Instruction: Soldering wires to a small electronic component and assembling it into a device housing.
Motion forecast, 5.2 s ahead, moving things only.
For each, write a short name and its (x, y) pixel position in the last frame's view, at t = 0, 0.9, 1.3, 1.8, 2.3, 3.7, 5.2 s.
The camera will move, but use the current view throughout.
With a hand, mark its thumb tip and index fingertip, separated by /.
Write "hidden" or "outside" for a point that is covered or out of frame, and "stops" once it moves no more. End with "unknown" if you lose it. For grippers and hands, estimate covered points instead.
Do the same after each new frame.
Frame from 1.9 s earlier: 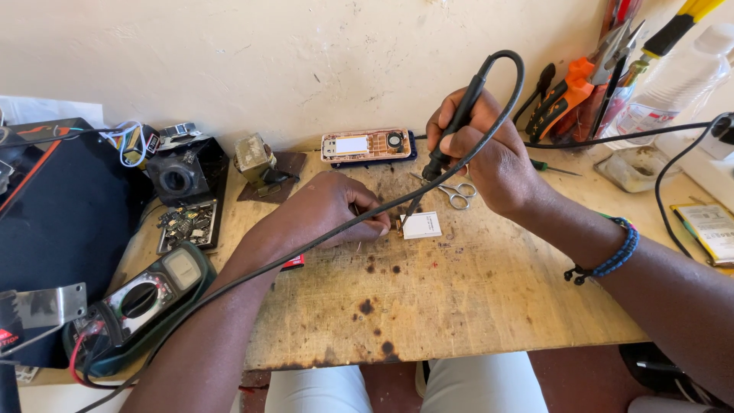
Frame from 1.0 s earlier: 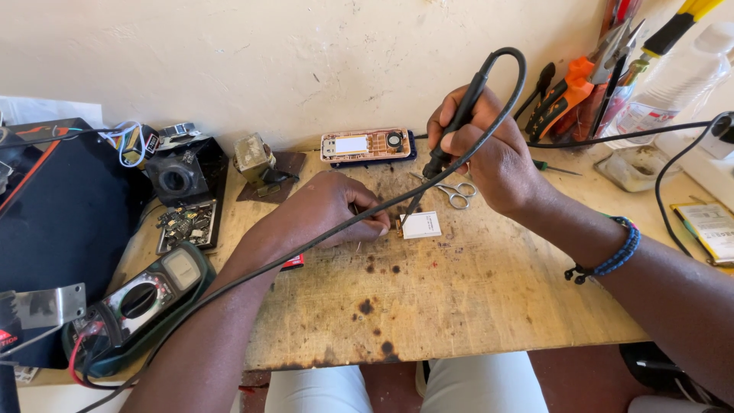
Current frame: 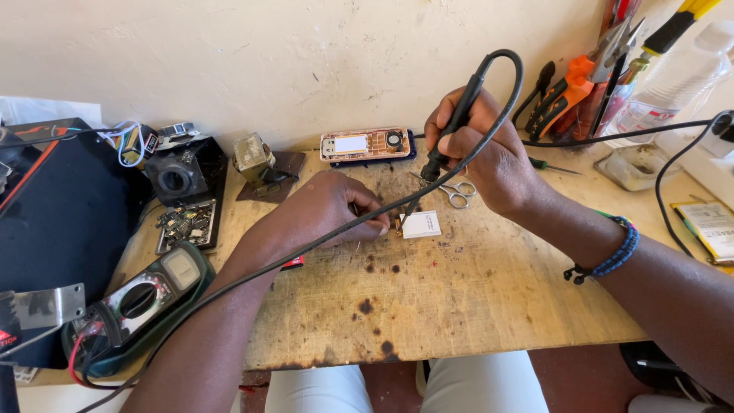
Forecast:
short piece of solder wire: (358, 244) (357, 246) (357, 245) (360, 245) hidden (394, 228) hidden

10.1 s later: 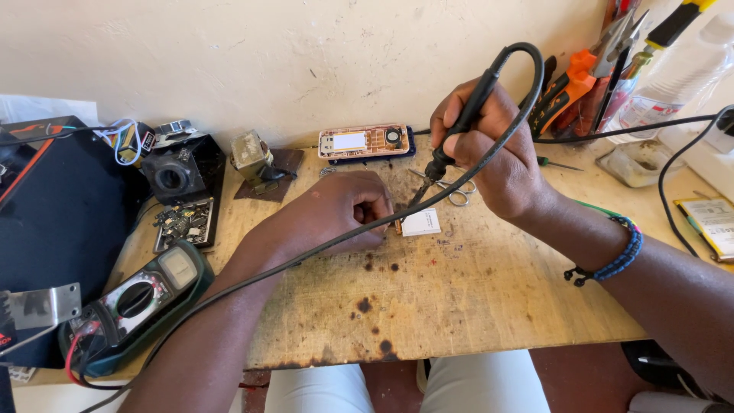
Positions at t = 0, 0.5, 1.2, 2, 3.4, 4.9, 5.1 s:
black soldering iron: (454, 135) (463, 124) (260, 66) (124, 214) stops
small white LCD module: (419, 223) (419, 223) (419, 223) (419, 223) (419, 223) (439, 210) (421, 193)
small metal scissors: (452, 189) (452, 189) (452, 189) (452, 189) (417, 149) (437, 117) (439, 111)
left hand: (380, 238)/(378, 230) (384, 218)/(381, 219) (474, 195)/(465, 178) (397, 164)/(377, 172) (395, 110)/(398, 102) (441, 227)/(440, 198) (422, 184)/(425, 170)
right hand: (451, 145)/(450, 123) (458, 134)/(457, 110) (268, 104)/(263, 70) (449, 59)/(436, 46) (429, 144)/(413, 144) (437, 152)/(432, 114) (443, 147)/(436, 110)

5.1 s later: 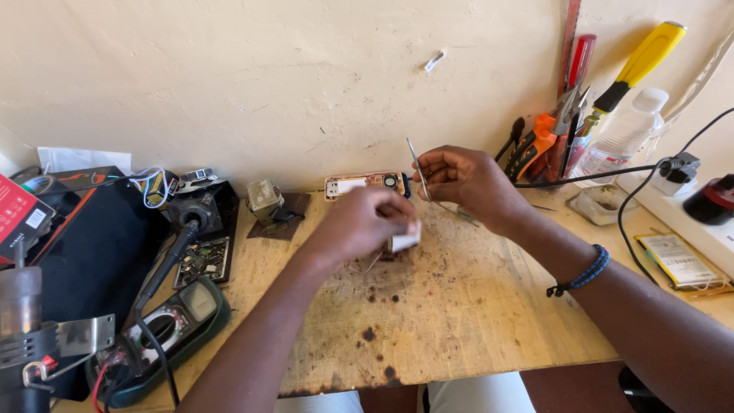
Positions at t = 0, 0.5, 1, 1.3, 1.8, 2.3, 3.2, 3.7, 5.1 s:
small white LCD module: (404, 237) (393, 190) (409, 189) (409, 186) (376, 158) (384, 164) (386, 165) (387, 166) (392, 159)
small metal scissors: (419, 171) (420, 167) (430, 158) (429, 153) (437, 203) (419, 207) (419, 207) (419, 207) (473, 237)
short piece of solder wire: (374, 262) (377, 227) (404, 230) (400, 233) (380, 205) (385, 205) (386, 213) (382, 212) (395, 247)
left hand: (407, 229)/(409, 217) (385, 186)/(375, 171) (401, 185)/(389, 171) (401, 195)/(401, 194) (370, 166)/(370, 167) (378, 170)/(378, 172) (381, 171)/(381, 173) (380, 171)/(381, 174) (386, 167)/(385, 165)
right hand: (424, 198)/(417, 168) (416, 191)/(413, 169) (422, 180)/(424, 157) (419, 179)/(422, 150) (445, 222)/(429, 196) (433, 225)/(417, 197) (432, 224)/(418, 196) (431, 223)/(417, 197) (405, 156)/(401, 156)

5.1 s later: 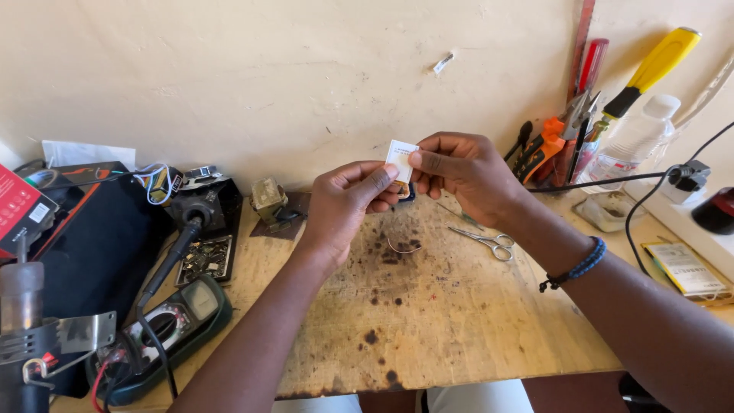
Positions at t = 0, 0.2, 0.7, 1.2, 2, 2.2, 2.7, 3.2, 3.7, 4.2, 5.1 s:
black soldering iron: (168, 260) (168, 260) (168, 260) (168, 260) (168, 260) (178, 229) (300, 189) (474, 130) (455, 175) (450, 197) (444, 202)
small white LCD module: (400, 162) (407, 157) (411, 154) (418, 154) (405, 185) (400, 185) (367, 165) (358, 163) (347, 158) (353, 164) (359, 168)
left hand: (393, 169)/(392, 167) (401, 175)/(397, 170) (408, 183)/(403, 178) (392, 179)/(396, 175) (401, 192)/(397, 191) (401, 192)/(399, 191) (375, 168)/(375, 163) (364, 164)/(373, 168) (352, 162)/(360, 161) (357, 166)/(363, 171) (363, 170)/(370, 178)
right hand: (413, 159)/(408, 159) (419, 154)/(416, 154) (424, 149)/(422, 151) (429, 148)/(428, 151) (176, 247)/(156, 250) (146, 281)/(135, 278) (165, 238)/(170, 202) (494, 90)/(513, 101) (439, 178)/(450, 163) (435, 184)/(454, 186) (426, 187)/(447, 194)

